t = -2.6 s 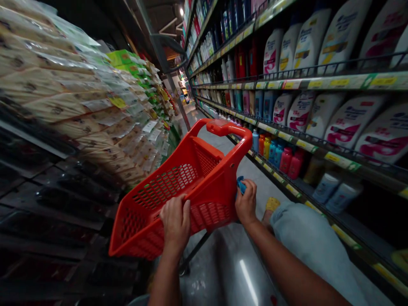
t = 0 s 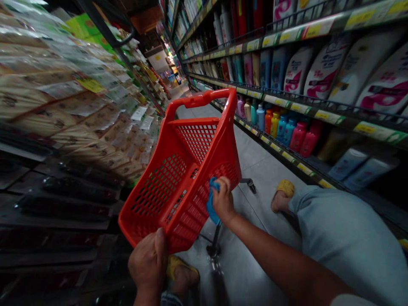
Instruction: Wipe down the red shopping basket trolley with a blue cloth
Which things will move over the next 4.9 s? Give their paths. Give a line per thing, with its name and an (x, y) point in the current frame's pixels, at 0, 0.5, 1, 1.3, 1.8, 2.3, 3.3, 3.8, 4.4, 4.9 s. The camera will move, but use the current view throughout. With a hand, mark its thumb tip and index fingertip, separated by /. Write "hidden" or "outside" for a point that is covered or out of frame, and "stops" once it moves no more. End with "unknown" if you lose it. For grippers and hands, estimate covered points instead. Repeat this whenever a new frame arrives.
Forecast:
red shopping basket trolley: (188, 174) (188, 171) (190, 169) (192, 172) (189, 167) (185, 168) (187, 166) (183, 165) (183, 169) (178, 167)
blue cloth: (213, 200) (211, 214) (185, 237) (201, 242) (205, 246) (224, 238) (225, 223) (218, 211) (227, 229) (221, 229)
left hand: (159, 235)/(164, 243) (167, 228)/(171, 241) (169, 226)/(174, 237) (175, 225)/(180, 236) (185, 237)/(186, 232) (179, 230)/(178, 230) (187, 219)/(185, 221) (204, 212)/(203, 210) (216, 218)/(216, 198) (203, 198)/(200, 190)
right hand: (213, 191)/(212, 185) (212, 205)/(209, 196) (198, 226)/(192, 220) (205, 229)/(201, 219) (210, 227)/(208, 220) (227, 217)/(226, 209) (234, 204)/(235, 195) (222, 210)/(226, 202) (231, 212)/(235, 205) (234, 211)/(236, 202)

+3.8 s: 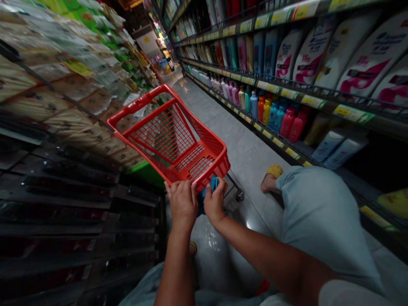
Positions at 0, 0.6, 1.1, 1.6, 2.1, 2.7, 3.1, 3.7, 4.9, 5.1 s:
red shopping basket trolley: (175, 146) (176, 148) (172, 149) (173, 152) (166, 162) (152, 177) (149, 180) (157, 177) (146, 181) (153, 185)
blue cloth: (210, 188) (217, 201) (211, 201) (223, 172) (225, 167) (200, 149) (209, 164) (213, 171) (207, 162) (184, 157)
left hand: (195, 186)/(195, 186) (205, 190)/(206, 174) (195, 175)/(192, 169) (168, 163)/(169, 159) (175, 170)/(175, 162) (142, 192)/(136, 201) (141, 202)/(132, 213) (144, 196)/(136, 208) (125, 225)/(132, 212) (22, 271)/(51, 257)
right hand: (213, 187)/(217, 180) (220, 188)/(224, 182) (222, 186)/(224, 178) (231, 163)/(234, 156) (233, 155)/(235, 148) (203, 154)/(195, 146) (210, 158)/(204, 143) (216, 167)/(218, 155) (209, 161)/(206, 149) (188, 161)/(178, 156)

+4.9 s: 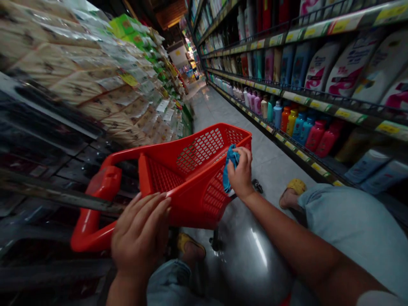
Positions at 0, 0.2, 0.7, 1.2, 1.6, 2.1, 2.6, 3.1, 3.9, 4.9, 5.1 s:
red shopping basket trolley: (178, 177) (181, 181) (179, 181) (184, 180) (189, 175) (186, 170) (178, 171) (163, 180) (165, 190) (178, 194) (182, 195)
blue cloth: (229, 166) (210, 159) (195, 179) (199, 205) (220, 213) (202, 194) (195, 211) (210, 191) (193, 194) (204, 175) (214, 167)
left hand: (161, 212)/(166, 202) (90, 234)/(106, 228) (90, 234)/(110, 237) (115, 225)/(126, 238) (124, 221)/(131, 239) (151, 222)/(158, 212) (153, 235)/(160, 209) (175, 223)/(171, 199) (148, 228)/(120, 205) (165, 253)/(158, 230) (173, 259)/(167, 231)
right hand: (231, 165)/(230, 153) (213, 163)/(204, 158) (203, 188)/(189, 175) (208, 200)/(199, 193) (221, 201)/(222, 195) (203, 194)/(200, 186) (194, 205)/(182, 196) (208, 195)/(191, 189) (204, 193)/(197, 199) (212, 174)/(210, 177) (215, 172)/(211, 174)

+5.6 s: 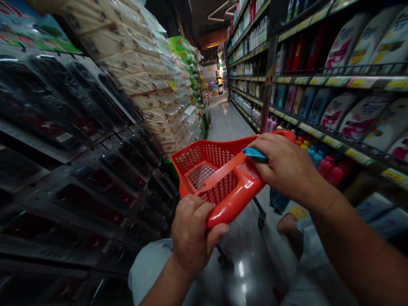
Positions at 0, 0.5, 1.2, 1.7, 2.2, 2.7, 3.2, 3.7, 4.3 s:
red shopping basket trolley: (217, 174) (222, 179) (223, 172) (219, 170) (223, 166) stops
blue cloth: (255, 156) (274, 170) (291, 159) (261, 166) (257, 182) (261, 202) (251, 208) (251, 214) (253, 209)
left hand: (227, 231)/(216, 210) (221, 220)/(214, 197) (233, 186)/(224, 183) (222, 177)/(219, 180) (225, 175)/(221, 178) (260, 201)/(248, 181) (246, 196)/(239, 195) (248, 204)/(243, 203) (247, 206)/(243, 199)
right hand: (250, 163)/(244, 163) (279, 170)/(267, 169) (286, 167)/(273, 159) (271, 165)/(261, 156) (255, 180)/(254, 173) (264, 180)/(259, 172) (260, 190)/(252, 189) (259, 194)/(260, 193) (256, 203)/(252, 202)

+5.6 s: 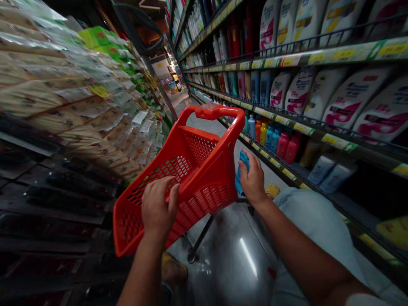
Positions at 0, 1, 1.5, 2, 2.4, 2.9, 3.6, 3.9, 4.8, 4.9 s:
blue cloth: (242, 170) (227, 157) (227, 154) (218, 164) (216, 179) (211, 184) (226, 183) (207, 193) (222, 195) (217, 197)
left hand: (183, 188)/(181, 186) (190, 191)/(185, 205) (190, 192)/(185, 206) (190, 193)/(186, 206) (189, 193)/(186, 206) (190, 193)/(187, 205) (191, 193)/(187, 205) (165, 224)/(165, 238) stops
right hand: (237, 163)/(239, 151) (227, 161)/(229, 146) (226, 155)/(222, 143) (218, 172)/(212, 160) (217, 179)/(214, 170) (216, 186)/(213, 177) (227, 181)/(229, 173) (212, 193)/(207, 183) (221, 194)/(223, 187) (219, 193)/(221, 185)

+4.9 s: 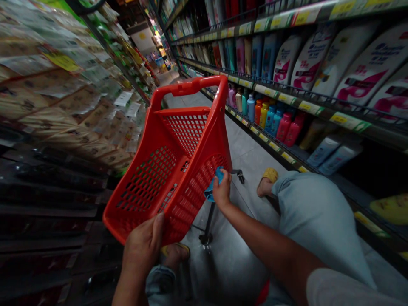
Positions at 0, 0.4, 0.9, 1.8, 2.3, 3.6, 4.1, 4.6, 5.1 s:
red shopping basket trolley: (175, 163) (181, 163) (181, 160) (183, 156) (185, 152) (180, 149) (167, 158) (152, 163) (160, 155)
blue cloth: (214, 184) (203, 188) (197, 210) (195, 237) (219, 214) (232, 190) (226, 197) (220, 196) (217, 194)
left hand: (161, 217)/(163, 232) (171, 208)/(172, 227) (178, 203)/(182, 216) (166, 226)/(165, 229) (197, 206)/(192, 211) (187, 203)/(187, 205) (193, 201)/(191, 189) (198, 194)/(199, 191) (201, 186)/(203, 176)
right hand: (217, 180)/(218, 171) (206, 183)/(206, 172) (201, 208)/(199, 197) (197, 227)/(196, 214) (221, 206)/(222, 196) (235, 182)/(239, 172) (227, 183)/(232, 174) (222, 186)/(226, 176) (222, 185)/(227, 173)

